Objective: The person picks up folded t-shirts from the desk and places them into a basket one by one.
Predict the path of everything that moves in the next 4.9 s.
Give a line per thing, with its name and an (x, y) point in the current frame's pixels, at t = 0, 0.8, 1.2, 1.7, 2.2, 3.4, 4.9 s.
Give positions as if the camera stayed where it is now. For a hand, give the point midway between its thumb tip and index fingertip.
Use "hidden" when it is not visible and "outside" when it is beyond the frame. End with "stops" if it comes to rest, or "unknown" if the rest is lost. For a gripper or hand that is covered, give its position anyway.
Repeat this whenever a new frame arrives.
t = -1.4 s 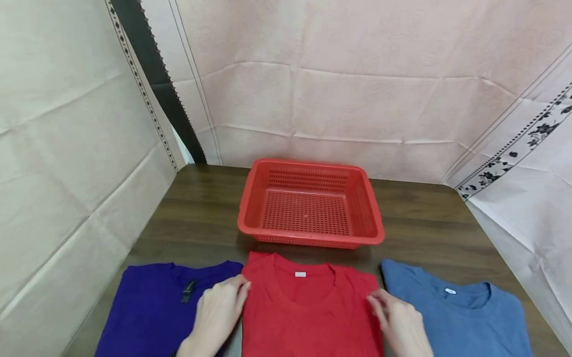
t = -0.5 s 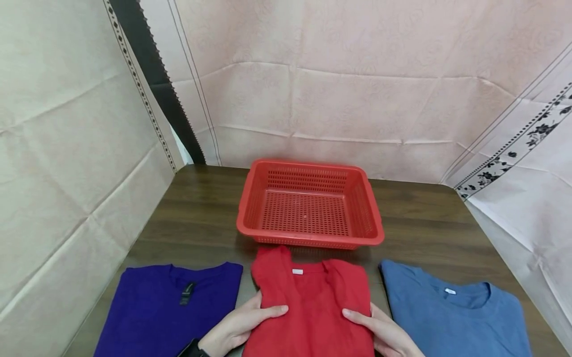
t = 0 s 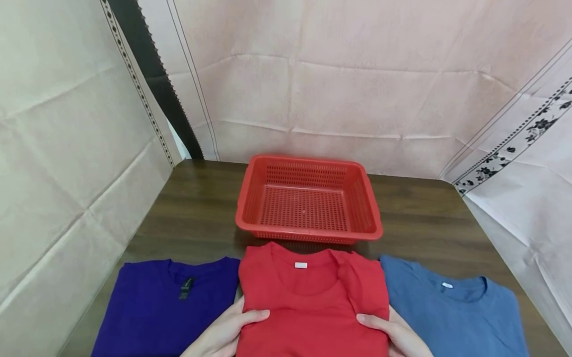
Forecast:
red folded t-shirt: (314, 313) (317, 238) (316, 195) (311, 203) (306, 208) (266, 191) (266, 191)
dark purple folded t-shirt: (164, 311) (164, 311) (164, 311) (164, 311) (164, 311) (164, 311) (212, 263)
left hand: (265, 298) (267, 227) (275, 183) (276, 191) (279, 205) (110, 303) (156, 260)
right hand: (358, 304) (369, 227) (356, 190) (342, 193) (329, 218) (238, 296) (254, 260)

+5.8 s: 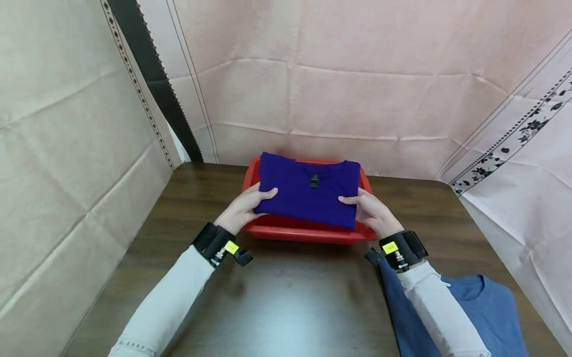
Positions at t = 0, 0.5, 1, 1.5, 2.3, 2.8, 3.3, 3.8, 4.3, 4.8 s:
dark purple folded t-shirt: (308, 192) (310, 207) stops
steel blue folded t-shirt: (474, 315) (474, 315) (474, 315) (474, 315) (474, 315) (453, 308) (450, 310) (478, 304) (451, 281) (390, 251)
left hand: (274, 184) (274, 190) (285, 220) (331, 227) (382, 296) (404, 295) (408, 294) (418, 281) (392, 249) (342, 221)
right hand: (337, 191) (344, 191) (330, 219) (365, 225) unknown

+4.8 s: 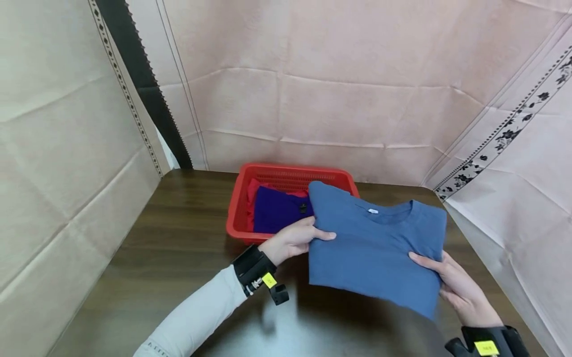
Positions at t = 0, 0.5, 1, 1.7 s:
steel blue folded t-shirt: (376, 249) (329, 219) (299, 205) hidden
left hand: (332, 225) (292, 202) (265, 189) unknown
right hand: (418, 249) (368, 213) (335, 194) unknown

